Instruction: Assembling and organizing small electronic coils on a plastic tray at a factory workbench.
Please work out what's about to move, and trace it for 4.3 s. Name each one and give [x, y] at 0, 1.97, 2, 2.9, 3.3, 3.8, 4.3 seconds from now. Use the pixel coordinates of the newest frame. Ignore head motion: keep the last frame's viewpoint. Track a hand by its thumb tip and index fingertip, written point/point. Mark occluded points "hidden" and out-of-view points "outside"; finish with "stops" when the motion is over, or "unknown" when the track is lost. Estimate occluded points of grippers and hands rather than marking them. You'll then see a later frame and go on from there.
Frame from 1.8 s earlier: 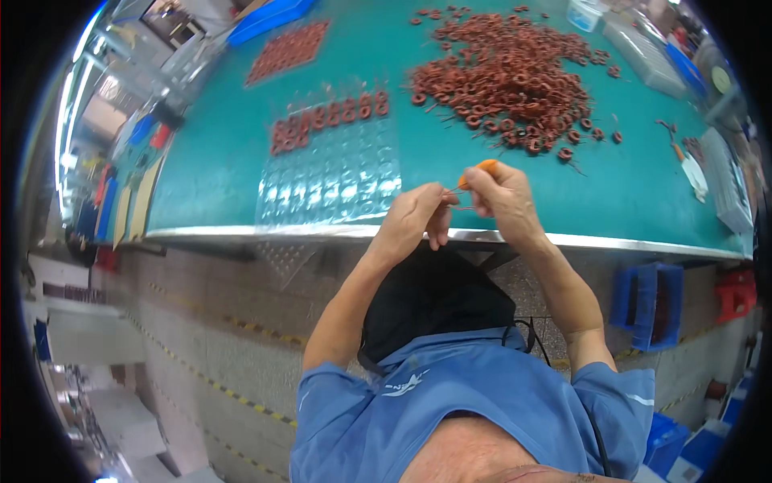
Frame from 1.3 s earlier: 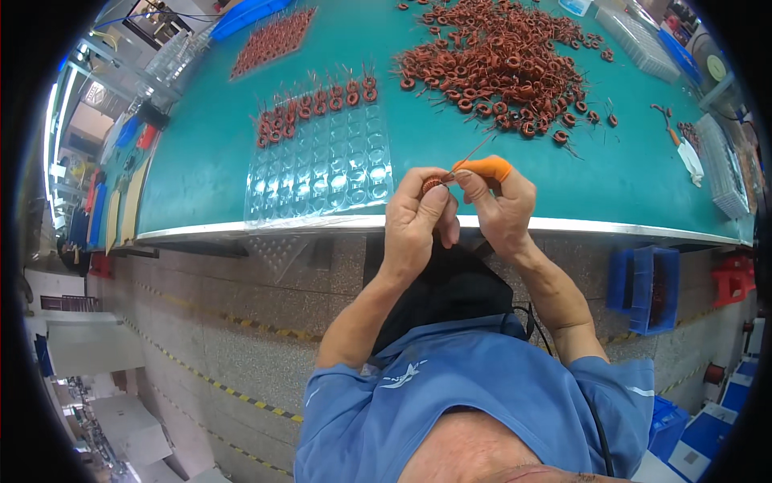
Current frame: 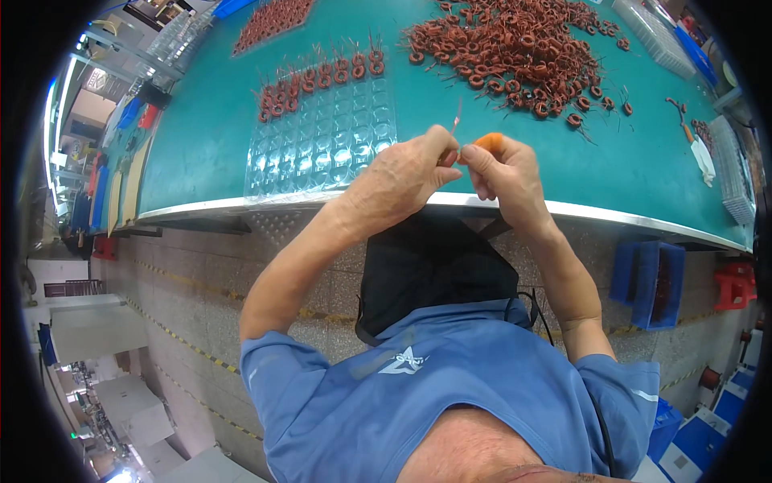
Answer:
red wound toroidal coil: [452, 156] [288, 97] stops
red wound toroidal coil: hidden hidden hidden hidden [449, 107] [448, 130] [447, 124]
left hand: [456, 173]/[445, 153] [359, 182]/[335, 156] [359, 182]/[335, 156] [400, 149]/[396, 133] [453, 117]/[454, 113] [439, 119]/[457, 122] [437, 117]/[449, 119]
right hand: [468, 146]/[465, 160] [429, 55]/[419, 37] [424, 59]/[416, 44] [458, 62]/[446, 52] [457, 98]/[450, 86] [458, 121]/[462, 118] [467, 100]/[453, 108]

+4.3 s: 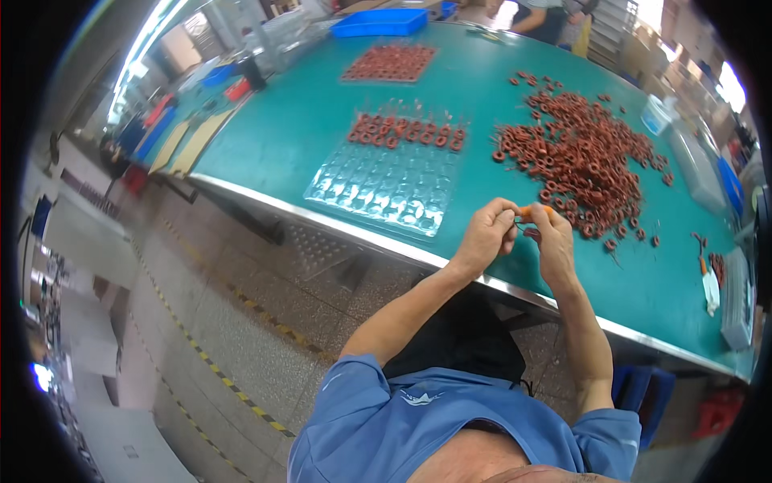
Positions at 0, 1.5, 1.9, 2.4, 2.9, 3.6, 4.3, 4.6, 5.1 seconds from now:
red wound toroidal coil: [516, 220] [516, 238] [542, 237] [553, 249] [533, 225] [511, 246] [495, 227] [481, 235] [478, 244]
left hand: [512, 211]/[520, 216] [523, 241]/[529, 235] [541, 246]/[546, 233] [537, 261]/[547, 249] [531, 230]/[524, 218] [521, 248]/[522, 243] [505, 225]/[507, 223] [486, 231]/[489, 226] [488, 249]/[490, 240]
right hand: [538, 205]/[524, 208] [557, 227]/[552, 219] [559, 234]/[545, 246] [557, 240]/[548, 249] [542, 219]/[540, 229] [536, 250]/[528, 232] [534, 228]/[527, 215] [538, 212]/[514, 210] [507, 234]/[514, 221]

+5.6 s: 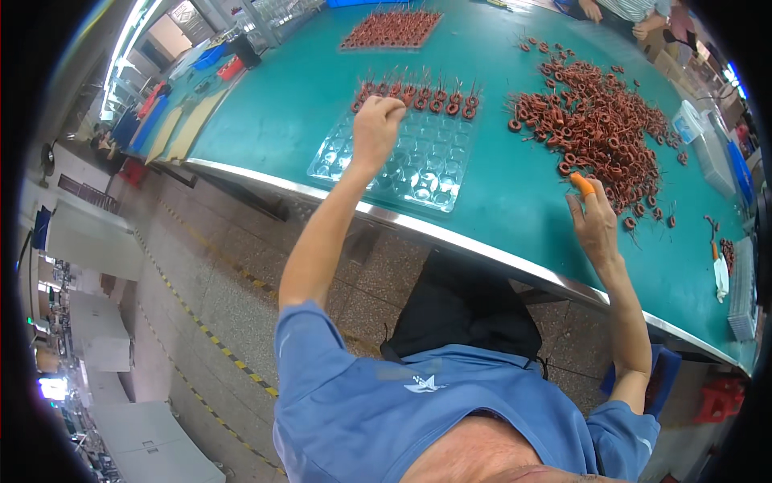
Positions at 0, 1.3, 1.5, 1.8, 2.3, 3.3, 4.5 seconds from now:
red wound toroidal coil: [397, 114] [415, 113] stops
red wound toroidal coil: hidden [574, 179] [560, 175] [564, 178] [585, 198] [577, 202] [550, 221]
red wound toroidal coil: hidden [573, 193] [554, 203] stops
left hand: [406, 111]/[405, 108] [575, 182]/[574, 178] [558, 163]/[561, 173] [561, 158]/[564, 179] [583, 188]/[588, 200] [577, 206]/[580, 197] [548, 217]/[557, 214]
right hand: [569, 199]/[577, 180] [587, 164]/[586, 149] [594, 165]/[599, 143] [568, 180]/[573, 159] [593, 182]/[585, 175] [587, 191]/[575, 189] [571, 208]/[571, 199]

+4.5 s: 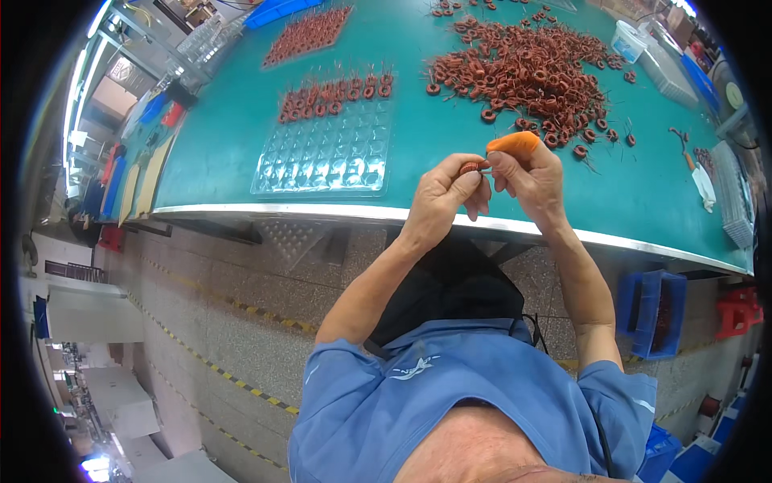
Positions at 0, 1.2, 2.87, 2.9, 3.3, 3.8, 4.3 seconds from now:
red wound toroidal coil: [469, 170] [474, 177] [347, 107] stops
red wound toroidal coil: [495, 154] [495, 154] [495, 154] [495, 154] [472, 156] [477, 180] [465, 164]
left hand: [472, 167]/[484, 162] [476, 176]/[480, 162] [403, 172]/[399, 162] [403, 171]/[400, 162] [467, 153]/[465, 147] [467, 167]/[481, 180] [474, 171]/[467, 151]
right hand: [495, 151]/[494, 142] [495, 158]/[486, 165] [467, 119]/[464, 100] [489, 143]/[483, 120] [482, 165]/[475, 142] [487, 186]/[484, 169] [483, 175]/[493, 168]

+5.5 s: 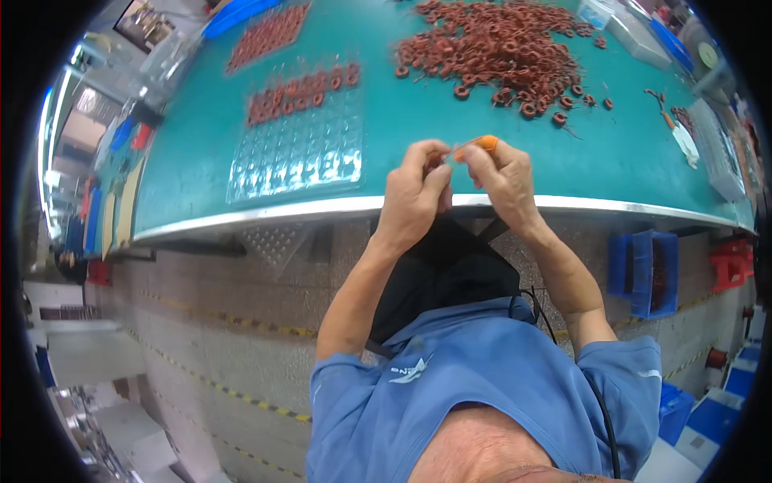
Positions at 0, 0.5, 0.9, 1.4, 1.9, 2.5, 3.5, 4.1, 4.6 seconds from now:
red wound toroidal coil: [434, 161] [443, 181] [437, 161] [427, 169] [444, 172] [440, 164] [321, 104] [332, 102] [332, 102]
red wound toroidal coil: hidden hidden hidden hidden hidden hidden hidden [479, 119] [479, 160]
left hand: [443, 166]/[446, 156] [435, 178]/[444, 172] [427, 163]/[439, 160] [440, 163]/[448, 163] [455, 181]/[447, 163] [441, 162]/[445, 154] [325, 98]/[324, 95] [479, 130]/[482, 105] [468, 144]/[480, 148]
right hand: [466, 150]/[462, 148] [460, 164]/[452, 164] [474, 156]/[475, 136] [488, 153]/[478, 154] [461, 151]/[455, 168] [459, 146]/[452, 151] [500, 117]/[502, 111] [506, 109]/[494, 104] [491, 166]/[500, 164]

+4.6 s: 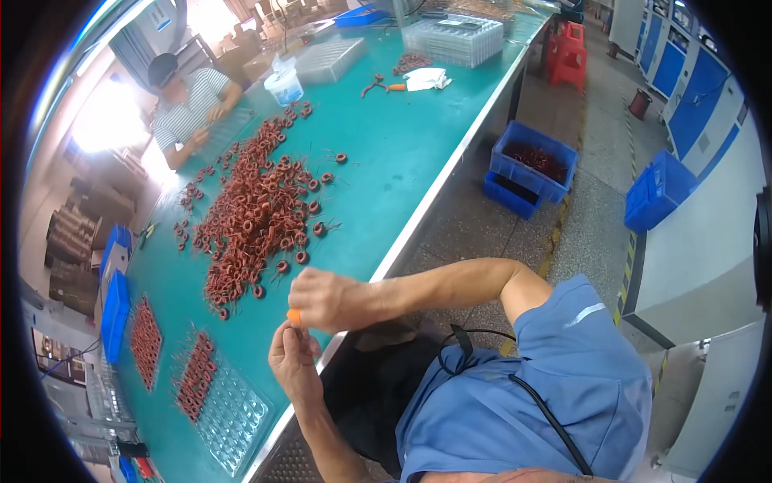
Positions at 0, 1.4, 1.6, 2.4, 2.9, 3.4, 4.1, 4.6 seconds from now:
red wound toroidal coil: [297, 332] [307, 346] [303, 350] [315, 350] [309, 355] [306, 360] [208, 393] hidden
left hand: [283, 328]/[294, 318] [308, 342]/[316, 331] [304, 348]/[309, 335] [313, 346]/[307, 339] [325, 355]/[305, 350] [306, 356]/[301, 343] [210, 384]/[209, 381] [210, 354]/[208, 351]
right hand: [304, 331]/[305, 323] [298, 311]/[302, 319] [305, 328]/[306, 329] [310, 335]/[316, 334] [309, 343]/[317, 338] [304, 347]/[293, 338] [307, 267]/[294, 258] [318, 246]/[308, 235]

